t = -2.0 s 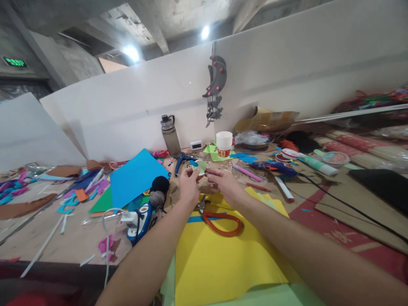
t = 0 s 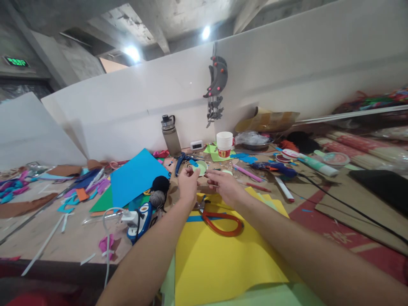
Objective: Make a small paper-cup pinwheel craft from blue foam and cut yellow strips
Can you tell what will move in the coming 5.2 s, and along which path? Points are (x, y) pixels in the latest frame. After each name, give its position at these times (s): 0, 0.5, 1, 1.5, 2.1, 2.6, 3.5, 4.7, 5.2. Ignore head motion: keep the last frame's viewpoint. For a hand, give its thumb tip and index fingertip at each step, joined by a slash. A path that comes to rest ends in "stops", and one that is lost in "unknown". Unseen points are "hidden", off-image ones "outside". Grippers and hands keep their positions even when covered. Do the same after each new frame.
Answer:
light green disc with blue tab: (201, 169) (202, 169) (205, 170) (212, 175) stops
left hand: (200, 168)/(196, 170) (201, 168)/(197, 169) (203, 168)/(200, 169) (212, 171)/(210, 174) (210, 170)/(206, 171) unknown
right hand: (206, 175)/(206, 175) (206, 174)/(206, 174) (210, 171)/(211, 164) (213, 172)/(210, 167) (216, 170)/(216, 167) (212, 171)/(213, 173) (219, 174)/(220, 173) (215, 173)/(214, 171) (214, 171)/(214, 173)

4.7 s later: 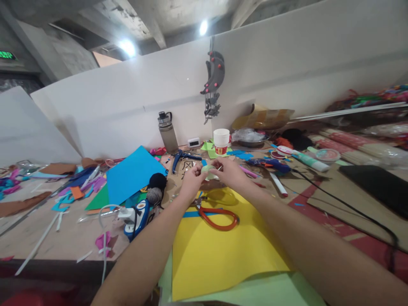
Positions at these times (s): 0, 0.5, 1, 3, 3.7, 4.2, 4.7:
red-handled scissors: (209, 214) (209, 214) (209, 214) (205, 205) (222, 178) (235, 157) (232, 160)
light green disc with blue tab: (208, 172) (207, 171) (201, 166) (198, 178) (198, 178) hidden hidden
long blue foam strip: (197, 213) (197, 213) (197, 213) (197, 213) (198, 213) (201, 196) (208, 194)
left hand: (213, 171)/(210, 169) (212, 170)/(206, 168) (201, 167)/(199, 166) (189, 159)/(187, 161) (207, 215)/(207, 207) (216, 180)/(213, 180) (219, 174)/(217, 178)
right hand: (212, 169)/(211, 167) (211, 168)/(211, 170) (217, 154)/(218, 159) (219, 209)/(203, 189) unknown

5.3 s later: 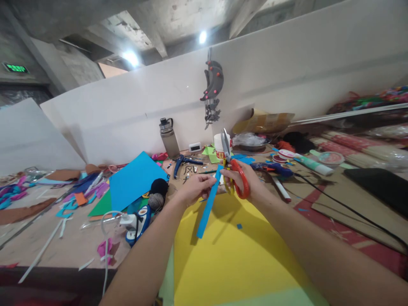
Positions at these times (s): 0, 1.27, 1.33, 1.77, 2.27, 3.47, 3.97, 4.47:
red-handled scissors: (234, 166) (232, 168) (232, 168) (232, 168) hidden (226, 171) stops
light green disc with blue tab: hidden (201, 177) (202, 177) (206, 175) (206, 173) (214, 178) stops
long blue foam strip: (210, 202) (211, 203) (211, 203) (211, 204) (209, 217) stops
left hand: (218, 179)/(216, 186) (195, 175)/(194, 177) (195, 174)/(195, 176) (200, 172)/(199, 176) (199, 170)/(197, 172) (215, 174)/(209, 176) stops

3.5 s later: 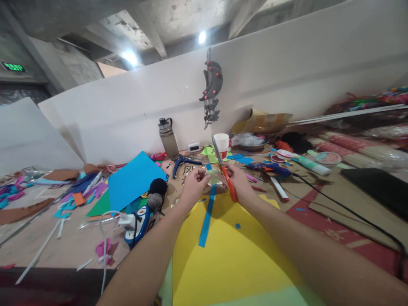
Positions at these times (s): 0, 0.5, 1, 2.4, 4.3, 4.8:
red-handled scissors: (225, 171) (224, 172) (225, 170) (227, 173) (234, 168) (230, 169)
light green disc with blue tab: (213, 178) (213, 178) (213, 178) (214, 177) (204, 179) (202, 181)
left hand: (214, 174)/(208, 176) (215, 177)/(209, 177) (215, 176)/(208, 176) (213, 177)/(210, 177) (202, 179)/(203, 176) unknown
right hand: (212, 173)/(216, 165) (213, 173)/(216, 165) (213, 173)/(217, 164) (215, 175)/(220, 167) (220, 168)/(226, 166) (219, 170)/(223, 164)

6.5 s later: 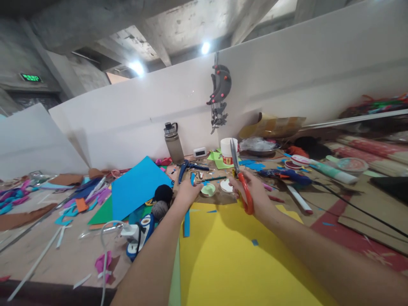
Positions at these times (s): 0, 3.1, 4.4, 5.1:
red-handled scissors: (241, 177) (230, 191) stops
right hand: (225, 180)/(233, 174) (221, 194)/(220, 183) (222, 195)/(223, 197) (222, 195)/(223, 196)

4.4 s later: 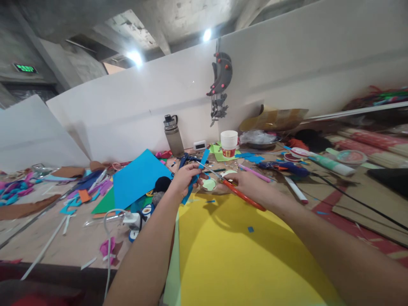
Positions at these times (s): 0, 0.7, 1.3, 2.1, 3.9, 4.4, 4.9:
red-handled scissors: (228, 184) (229, 184) (229, 185) (233, 175) hidden hidden (227, 181)
long blue foam strip: (196, 177) (196, 177) (195, 180) (200, 211) stops
short blue foam piece: hidden hidden hidden (198, 173) (198, 156) stops
left hand: (204, 169)/(203, 169) (204, 170)/(202, 170) (204, 168)/(204, 171) (199, 171)/(199, 175) (200, 157)/(196, 158) stops
right hand: (220, 185)/(220, 188) (220, 185)/(221, 187) (219, 186)/(223, 192) (224, 173)/(225, 175) unknown

